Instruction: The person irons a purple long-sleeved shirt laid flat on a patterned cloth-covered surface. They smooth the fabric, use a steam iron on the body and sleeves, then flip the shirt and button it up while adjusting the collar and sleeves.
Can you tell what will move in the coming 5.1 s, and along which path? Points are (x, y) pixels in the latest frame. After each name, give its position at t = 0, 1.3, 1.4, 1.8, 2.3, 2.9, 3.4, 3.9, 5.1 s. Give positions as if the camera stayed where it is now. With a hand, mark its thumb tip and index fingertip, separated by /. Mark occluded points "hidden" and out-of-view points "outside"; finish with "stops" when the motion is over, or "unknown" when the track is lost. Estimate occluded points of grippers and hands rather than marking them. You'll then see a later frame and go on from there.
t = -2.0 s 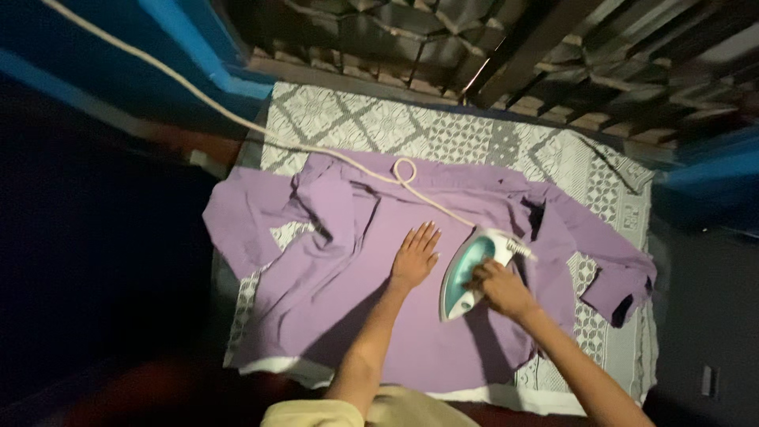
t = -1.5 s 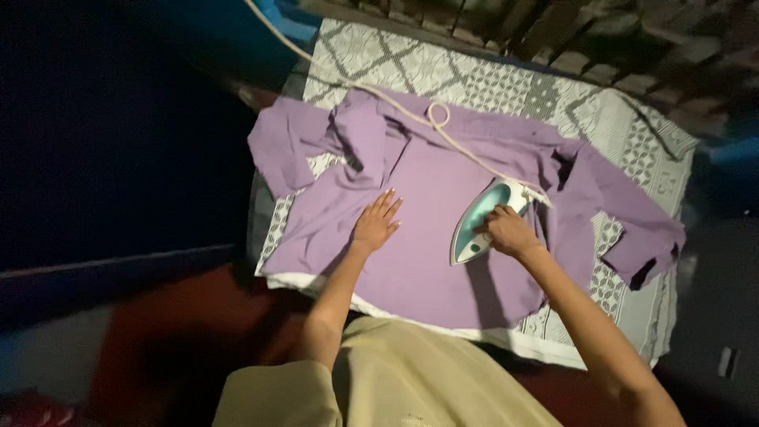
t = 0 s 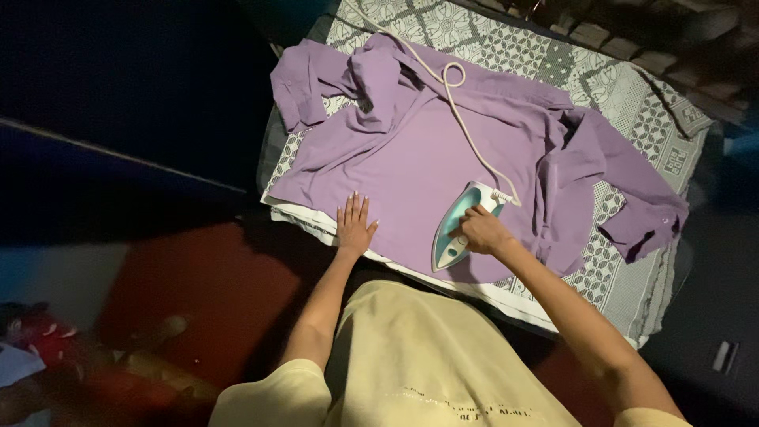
teal and white steam iron: (465, 225) (457, 173) (453, 177) (436, 207) (435, 208) (438, 196) (437, 175) (426, 178) (390, 181)
left hand: (378, 223)/(366, 195) (373, 214)/(359, 184) (373, 213)/(359, 183) (373, 213)/(359, 183) (371, 214)/(356, 185) (371, 214)/(356, 184) (372, 214)/(356, 184) (368, 213)/(350, 181) (329, 198)/(337, 183)
right hand: (465, 243)/(452, 239) (465, 191)/(445, 186) (461, 198)/(439, 192) (436, 227)/(425, 224) (440, 223)/(421, 223) (446, 212)/(429, 208) (443, 193)/(425, 189) (427, 192)/(414, 193) (392, 202)/(376, 197)

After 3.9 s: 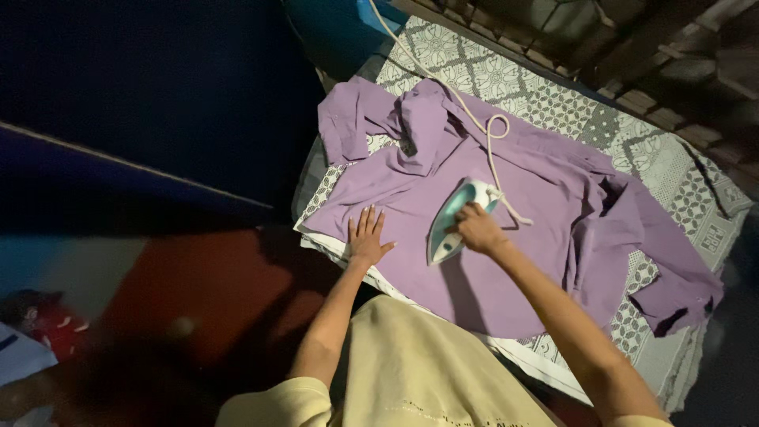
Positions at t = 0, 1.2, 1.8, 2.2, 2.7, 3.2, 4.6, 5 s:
teal and white steam iron: (460, 219) (423, 217) (422, 215) (445, 252) (468, 272) (506, 291) (533, 287) (527, 270)
left hand: (395, 244)/(382, 210) (359, 224)/(370, 211) (368, 217)/(373, 203) (373, 220)/(374, 199) (433, 233)/(431, 211) (442, 244)/(437, 218) (400, 243)/(387, 217) (400, 242)/(386, 216)
right hand: (460, 234)/(446, 232) (422, 238)/(407, 231) (413, 232)/(401, 216) (438, 274)/(424, 259) (463, 297)/(451, 283) (510, 317)/(491, 306) (532, 318)/(509, 293) (515, 277)/(510, 255)

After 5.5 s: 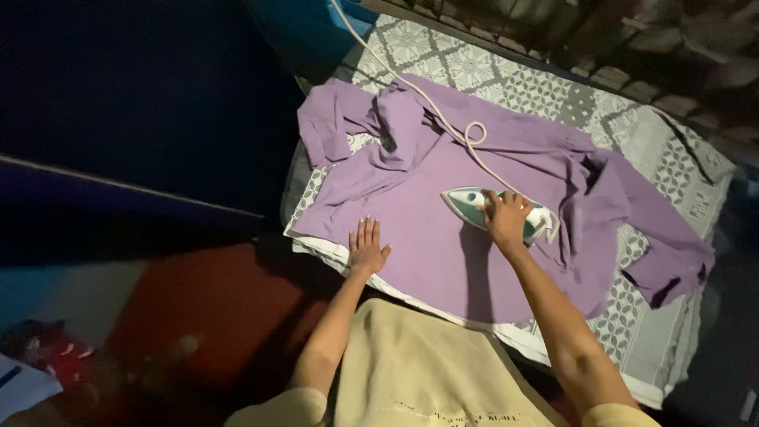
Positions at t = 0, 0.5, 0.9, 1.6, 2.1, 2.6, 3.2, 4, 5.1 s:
teal and white steam iron: (496, 212) (492, 176) (485, 188) (457, 257) (504, 271) (525, 259) (524, 219) (420, 248) (378, 224)
left hand: (391, 246)/(376, 217) (392, 251)/(375, 222) (393, 250)/(376, 220) (369, 245)/(375, 220) (445, 234)/(442, 211) (467, 234)/(461, 208) (420, 233)/(415, 209) (357, 247)/(354, 223) (351, 208)/(353, 213)
right hand: (482, 211)/(485, 193) (482, 160)/(494, 150) (467, 180)/(476, 164) (440, 271)/(432, 252) (504, 294)/(486, 286) (536, 280)/(506, 272) (518, 229)/(513, 204) (420, 272)/(405, 255) (383, 246)/(366, 234)

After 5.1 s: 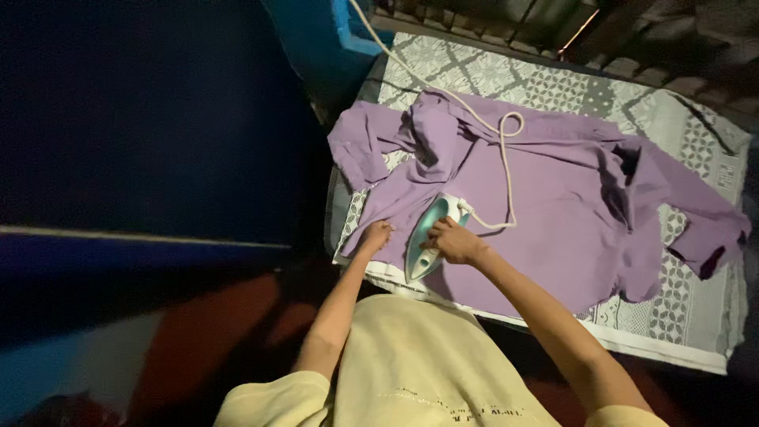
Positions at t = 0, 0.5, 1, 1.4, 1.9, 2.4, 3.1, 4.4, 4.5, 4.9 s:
teal and white steam iron: (432, 236) (429, 239) (457, 259) (508, 277) (573, 278) (590, 262) (512, 225) (564, 233) (598, 206) (735, 60)
left hand: (396, 223)/(397, 228) (400, 222)/(399, 227) (388, 218)/(382, 224) (406, 234)/(390, 224) (479, 254)/(460, 228) (473, 251)/(454, 226) (430, 244)/(415, 220) (456, 215)/(459, 199) (478, 214)/(471, 192) (512, 219)/(485, 190)
right hand: (440, 257)/(421, 247) (428, 259)/(415, 243) (461, 279)/(444, 266) (517, 304)/(499, 289) (591, 304)/(565, 289) (597, 278)/(572, 267) (509, 239)/(493, 226) (570, 247)/(574, 223) (609, 227)/(615, 202) (742, 81)/outside

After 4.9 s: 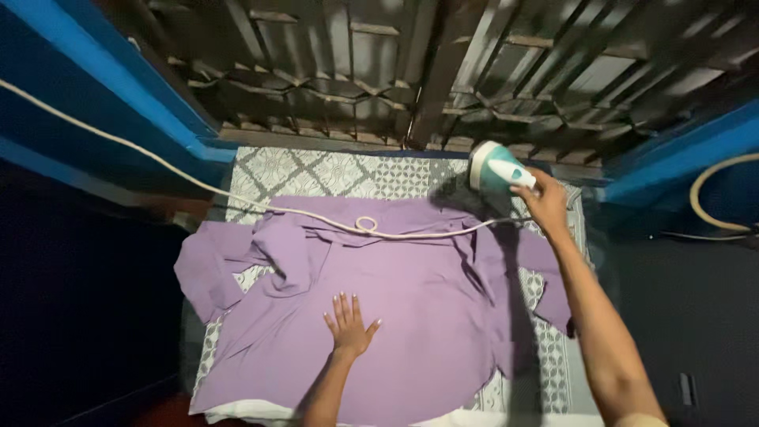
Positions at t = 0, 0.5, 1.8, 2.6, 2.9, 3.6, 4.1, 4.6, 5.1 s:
teal and white steam iron: (503, 173) (517, 191) (505, 182) stops
white power cord: (366, 229) (366, 229) (366, 229) (366, 229) (366, 229) (366, 229) (351, 233) (392, 148) (363, 157)
left hand: (379, 324)/(351, 297) (378, 326)/(349, 298) (229, 384)/(230, 381) outside (275, 354)/(269, 344) (345, 337)/(337, 305) (359, 329)/(336, 300) stops
right hand: (513, 190)/(523, 171) (521, 199)/(530, 191) (457, 405)/(468, 412) outside (425, 359)/(436, 350) (411, 332)/(419, 319) (364, 243)/(367, 236) (395, 146)/(399, 137) (389, 228)/(400, 208)

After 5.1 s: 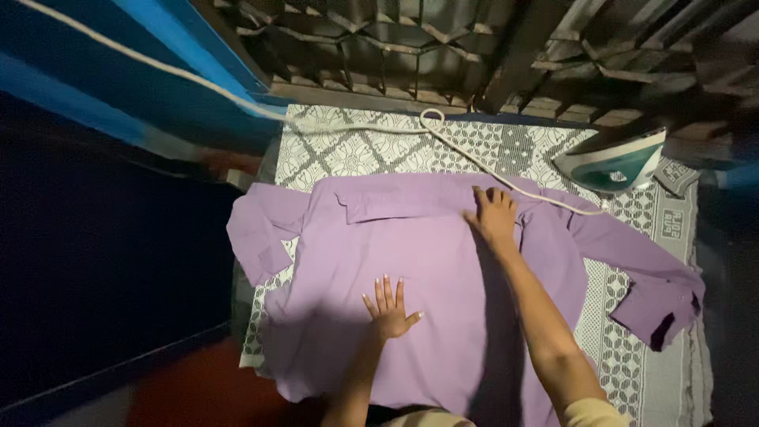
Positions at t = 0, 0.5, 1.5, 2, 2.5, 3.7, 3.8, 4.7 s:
purple long-sleeved shirt: (427, 287) (425, 285) (434, 289) (430, 286) (425, 289) (424, 243) (427, 231) (431, 247)
left hand: (423, 316)/(398, 281) (424, 319)/(401, 281) (304, 343)/(298, 342) (299, 341)/(291, 339) (390, 267)/(377, 241) (394, 95)/(397, 93) (407, 91)/(400, 82) (326, 331)/(321, 326)
right hand: (464, 212)/(477, 190) (482, 163)/(483, 154) (578, 363)/(582, 367) (541, 410)/(548, 409) (483, 280)/(502, 266) (496, 91)/(495, 84) (477, 105)/(485, 89) (493, 359)/(515, 357)

